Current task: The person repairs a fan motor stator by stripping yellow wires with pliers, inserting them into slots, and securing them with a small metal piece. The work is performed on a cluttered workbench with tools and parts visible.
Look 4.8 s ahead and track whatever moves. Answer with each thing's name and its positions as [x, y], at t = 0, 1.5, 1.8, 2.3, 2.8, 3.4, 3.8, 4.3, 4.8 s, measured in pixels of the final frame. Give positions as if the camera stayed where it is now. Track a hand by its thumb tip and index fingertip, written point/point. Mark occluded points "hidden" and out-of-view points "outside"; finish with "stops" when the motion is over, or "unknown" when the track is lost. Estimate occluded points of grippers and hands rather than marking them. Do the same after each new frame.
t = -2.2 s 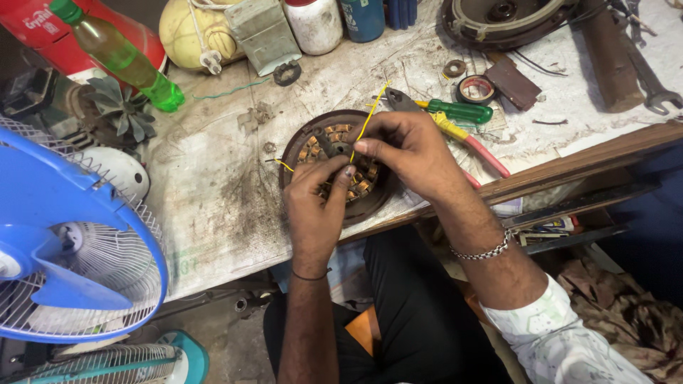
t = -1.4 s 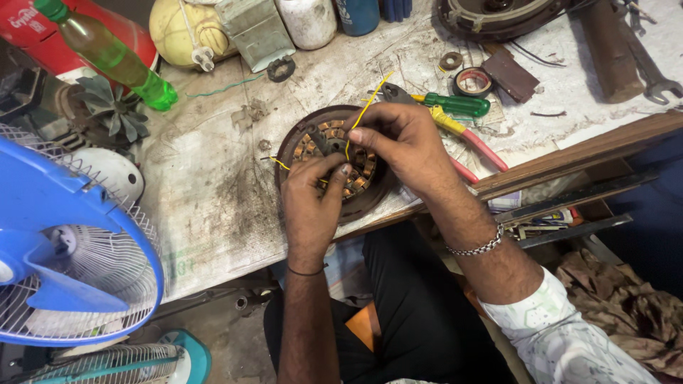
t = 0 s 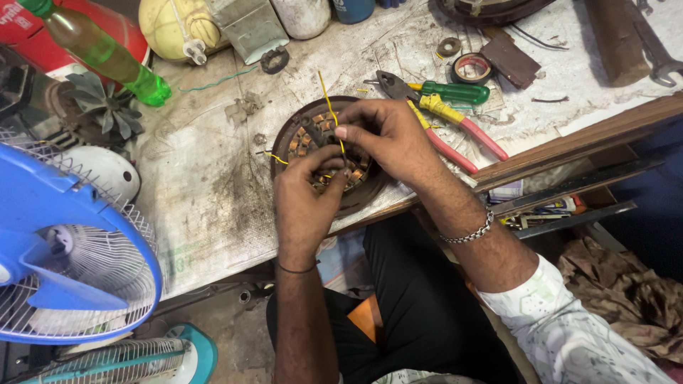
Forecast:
long yellow wire: [333, 115] [333, 101] [333, 102] [309, 110] [307, 108] [296, 129] [296, 128] [288, 126] [286, 138]
left hand: [343, 172]/[339, 149] [348, 160]/[342, 153] [351, 161]/[342, 158] [342, 152]/[334, 146] [339, 155]/[333, 152] [344, 157]/[335, 154] [344, 157]/[334, 156] [338, 155]/[330, 154] [336, 154]/[328, 154]
right hand: [339, 133]/[339, 129] [345, 133]/[356, 103] [347, 133]/[359, 101] [346, 140]/[343, 125] [354, 168]/[353, 154] [355, 172]/[352, 152] [358, 166]/[351, 153] [356, 168]/[351, 154] [352, 169]/[348, 152]

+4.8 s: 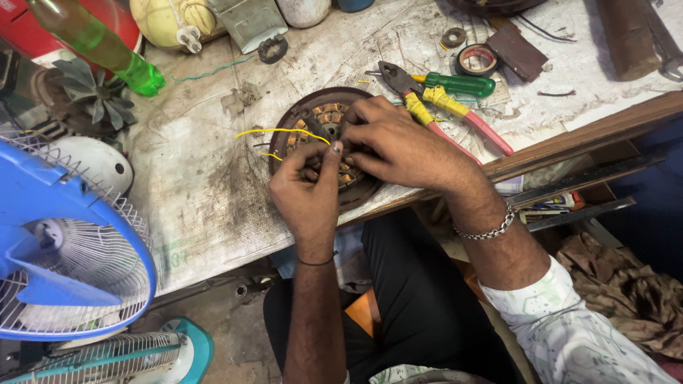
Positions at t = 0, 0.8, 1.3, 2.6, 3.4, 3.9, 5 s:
long yellow wire: [284, 130] [278, 142] [279, 142] [280, 151] [279, 146] [279, 151] [286, 173]
left hand: [336, 147]/[327, 147] [332, 147]/[324, 149] [333, 148]/[323, 150] [333, 148]/[323, 150] [330, 145]/[326, 148] [330, 152]/[321, 156] [347, 179]/[327, 149]
right hand: [351, 163]/[347, 146] [355, 164]/[356, 152] [354, 162]/[351, 149] [353, 163]/[349, 148] [354, 160]/[351, 146] [355, 160]/[350, 147] [352, 146]/[356, 131]

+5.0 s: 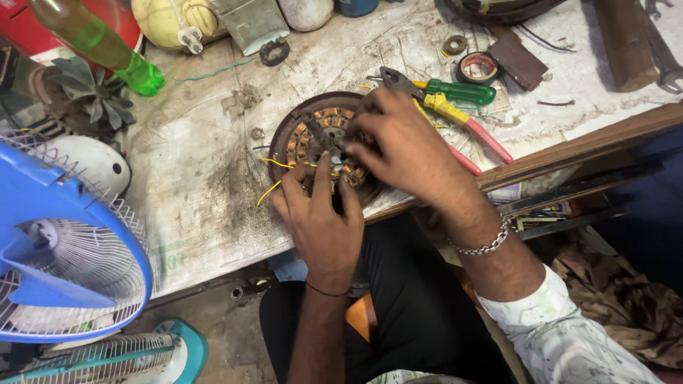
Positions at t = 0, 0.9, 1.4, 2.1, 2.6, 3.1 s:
long yellow wire: [285, 176] [284, 152] stops
left hand: [346, 183]/[327, 153] [366, 171]/[352, 158] [369, 174]/[356, 169] [372, 172]/[363, 172] stops
right hand: [352, 150]/[355, 135] [363, 160]/[350, 138] [362, 156]/[369, 151] [366, 155]/[365, 146] [363, 157]/[369, 146] [372, 154]/[375, 148]

